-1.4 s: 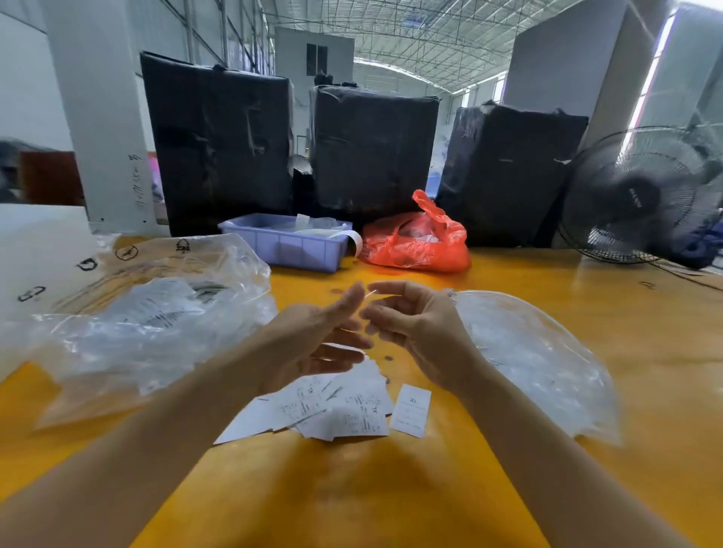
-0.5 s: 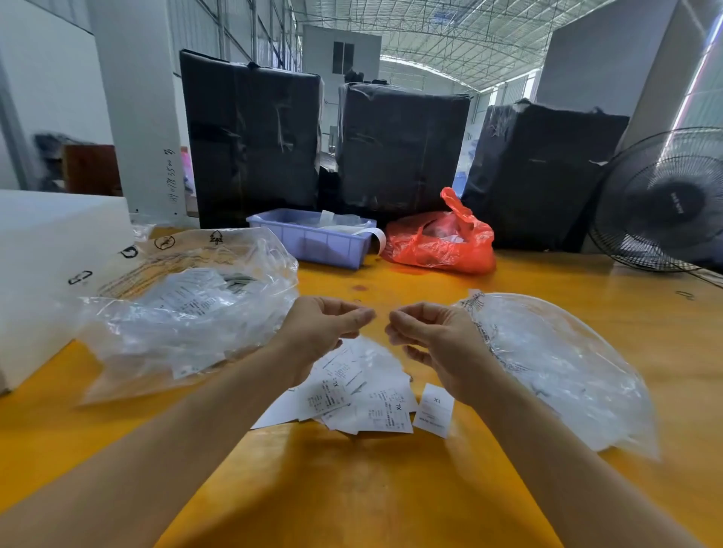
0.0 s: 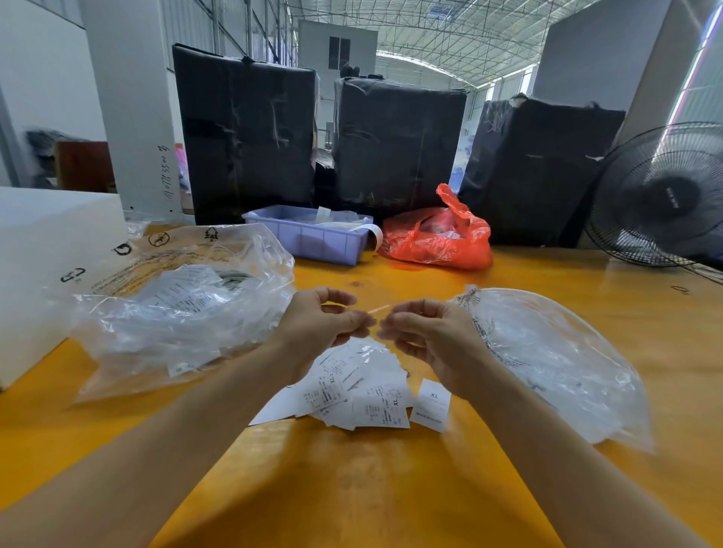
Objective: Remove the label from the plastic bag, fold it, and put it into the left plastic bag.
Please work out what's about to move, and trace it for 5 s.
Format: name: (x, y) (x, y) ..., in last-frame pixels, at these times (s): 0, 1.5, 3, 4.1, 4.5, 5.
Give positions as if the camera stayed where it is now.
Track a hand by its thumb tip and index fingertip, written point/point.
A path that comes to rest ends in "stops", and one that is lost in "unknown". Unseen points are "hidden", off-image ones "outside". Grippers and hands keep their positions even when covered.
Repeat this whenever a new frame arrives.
white printed paper label: (430, 406) (425, 296) (406, 302) (406, 305) (406, 304) (402, 313)
small clear plastic sleeve: (374, 316) (371, 342) (374, 337) stops
left hand: (369, 315)/(358, 303) (380, 335)/(376, 334) (388, 336)/(376, 325) (388, 339)/(377, 323) (388, 344)/(376, 324) (382, 336)/(371, 320)
right hand: (383, 321)/(388, 315) (419, 286)/(412, 287) (388, 318)/(392, 309) (386, 322)/(392, 314) (386, 319)/(390, 312) (383, 330)/(388, 322)

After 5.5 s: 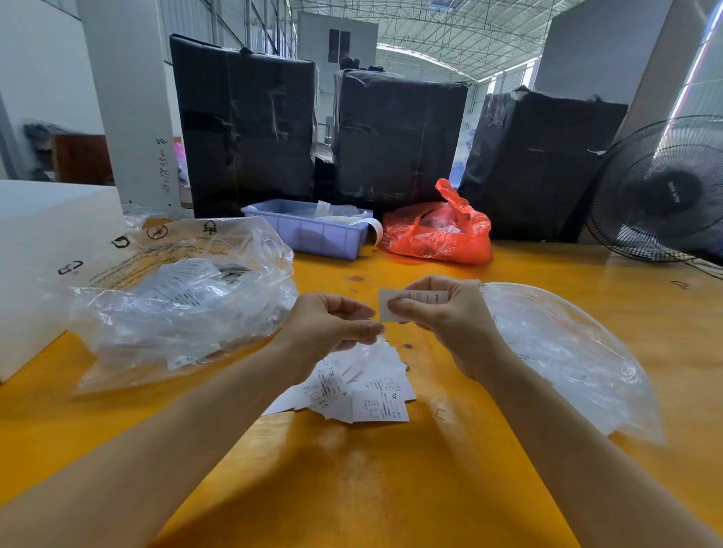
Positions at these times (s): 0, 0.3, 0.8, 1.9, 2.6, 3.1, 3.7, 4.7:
white printed paper label: (411, 304) (407, 307) (402, 309) (403, 306) (397, 312) (398, 320) (408, 313) (406, 310)
left hand: (387, 331)/(376, 314) (387, 334)/(377, 317) (388, 333)/(376, 319) (383, 329)/(370, 315) (382, 327)/(370, 313) (380, 344)/(373, 317) (378, 333)/(368, 314) (375, 326)/(364, 312)
right hand: (387, 306)/(397, 301) (385, 310)/(393, 304) (382, 306)/(389, 304) (381, 308)/(390, 305) (380, 321)/(384, 318) (381, 334)/(389, 326) (391, 322)/(396, 319) (389, 315)/(396, 316)

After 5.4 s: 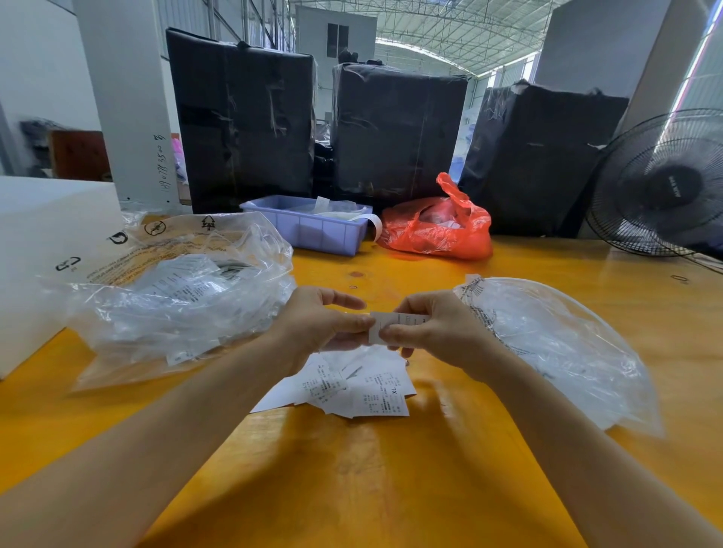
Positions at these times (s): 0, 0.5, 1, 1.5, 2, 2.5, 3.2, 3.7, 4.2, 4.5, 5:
white printed paper label: (395, 325) (384, 348) (391, 332) (403, 303) (400, 305) (402, 310) (393, 316) (379, 341) (362, 343) (357, 325) (377, 323)
small clear plastic sleeve: (361, 336) (366, 341) (360, 334) (364, 333) (364, 335) (364, 334) (368, 331) (368, 341) (360, 343) (357, 325) (377, 322)
left hand: (374, 322)/(365, 308) (383, 326)/(376, 323) (376, 316)/(366, 311) (373, 320)/(359, 303) (372, 323)/(360, 307) (374, 323)/(363, 304) (372, 320)/(363, 303) (382, 324)/(368, 302) (379, 320)/(359, 303) (362, 302)/(342, 289) (374, 316)/(372, 322)
right hand: (381, 334)/(388, 330) (375, 365)/(381, 327) (381, 339)/(384, 318) (392, 306)/(399, 299) (388, 305)/(394, 302) (392, 311)/(399, 309) (387, 322)/(394, 316) (378, 348)/(383, 334) (371, 317)/(369, 309) (351, 332)/(347, 294) (393, 298)/(386, 292)

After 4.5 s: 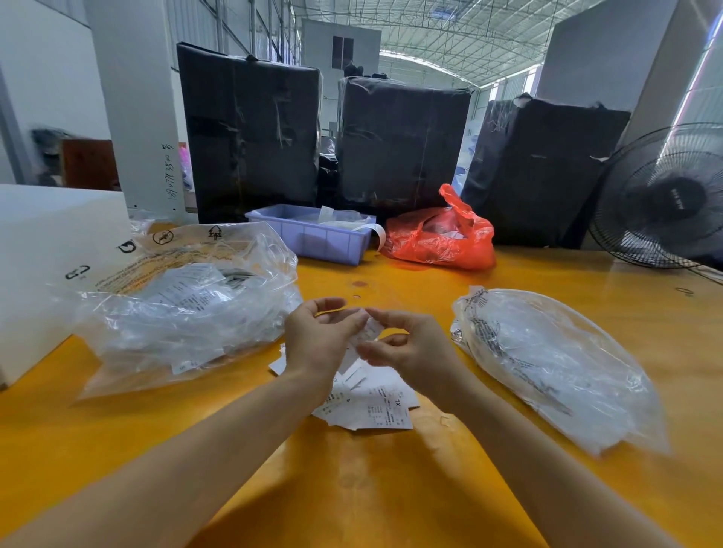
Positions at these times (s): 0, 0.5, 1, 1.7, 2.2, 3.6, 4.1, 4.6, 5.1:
white printed paper label: (361, 336) (381, 334) (182, 284) hidden hidden hidden hidden hidden hidden
white printed paper label: hidden (322, 392) (322, 392) (322, 392) (322, 392) (322, 392) (365, 346) (391, 301) (381, 311)
small clear plastic sleeve: (361, 336) (381, 333) (182, 284) hidden hidden hidden hidden hidden hidden
small clear plastic sleeve: hidden hidden hidden (505, 285) (368, 320) (297, 284) (327, 308) (359, 343) (358, 340)
left hand: (366, 313)/(346, 300) (378, 327)/(376, 333) (170, 273)/(160, 286) (244, 252)/(230, 232) (371, 308)/(371, 313) (316, 295)/(313, 296) (337, 299)/(335, 308) (368, 332)/(368, 334) (366, 326)/(363, 328)
right hand: (356, 343)/(352, 305) (397, 309)/(390, 304) (530, 350)/(539, 351) (533, 287)/(528, 285) (369, 337)/(381, 308) (318, 402)/(312, 357) (364, 345)/(364, 334) (390, 306)/(399, 301) (382, 313)/(391, 312)

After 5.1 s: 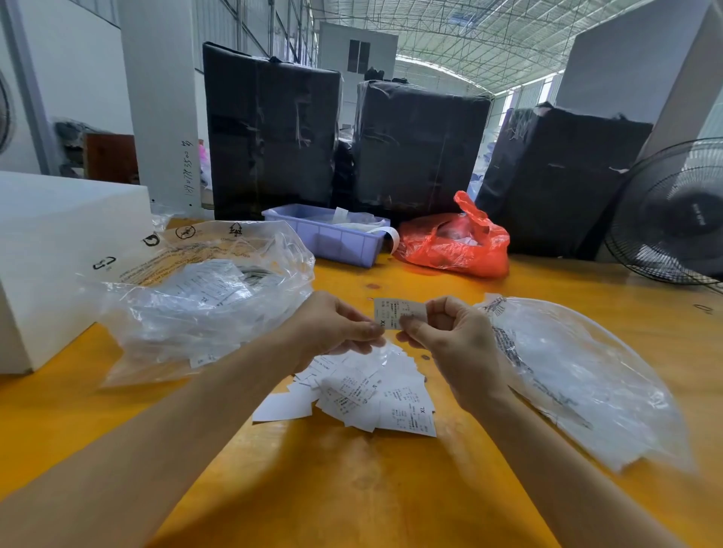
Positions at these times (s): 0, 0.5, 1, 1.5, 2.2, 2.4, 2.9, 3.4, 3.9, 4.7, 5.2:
white printed paper label: (400, 314) (392, 334) (370, 345) (341, 281) hidden hidden hidden hidden hidden hidden hidden
white printed paper label: (407, 414) (407, 414) (407, 414) (407, 414) (407, 414) (407, 414) (407, 414) (407, 414) (418, 382) (422, 321) (406, 328)
small clear plastic sleeve: (375, 342) (376, 338) (370, 345) (341, 281) hidden hidden hidden hidden hidden hidden hidden
small clear plastic sleeve: hidden hidden hidden hidden hidden hidden (404, 325) (368, 315) (372, 324) (385, 341) (390, 338)
left hand: (383, 329)/(381, 331) (378, 310)/(373, 324) (382, 310)/(377, 323) (341, 271)/(333, 273) (248, 271)/(233, 247) (318, 277)/(312, 251) (417, 338)/(410, 326) (376, 317)/(370, 316) (379, 337)/(372, 317) (397, 341)/(387, 326) (394, 342)/(385, 331)
right hand: (400, 317)/(410, 316) (388, 345)/(398, 335) (383, 328)/(384, 305) (468, 290)/(459, 294) (549, 347)/(542, 350) (540, 312)/(541, 312) (397, 317)/(406, 305) (406, 433)/(398, 394) (411, 379)/(405, 370) (405, 325)/(420, 309) (408, 320)/(397, 331)

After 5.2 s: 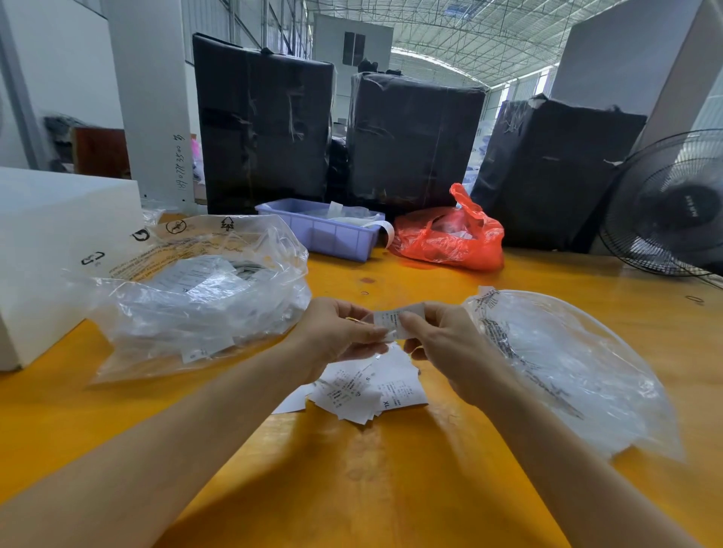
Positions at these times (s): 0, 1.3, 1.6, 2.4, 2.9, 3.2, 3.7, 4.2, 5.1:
white printed paper label: (398, 321) (410, 305) (407, 310) (413, 304) (408, 315) (399, 326) (377, 345) (369, 337) (388, 333)
small clear plastic sleeve: (383, 331) (379, 325) (380, 328) (376, 333) (379, 330) (383, 330) (377, 345) (369, 337) (388, 333)
left hand: (387, 335)/(378, 324) (389, 325)/(391, 327) (387, 321)/(390, 324) (383, 318)/(385, 322) (384, 317)/(388, 321) (383, 308)/(388, 324) (386, 319)/(390, 338) (378, 297)/(384, 302) (399, 327)/(393, 320)
right hand: (401, 313)/(391, 324) (418, 297)/(417, 298) (406, 310)/(412, 310) (413, 304)/(421, 308) (405, 319)/(414, 317) (396, 332)/(405, 326) (390, 337)/(390, 310) (364, 338)/(361, 320) (397, 304)/(377, 310)

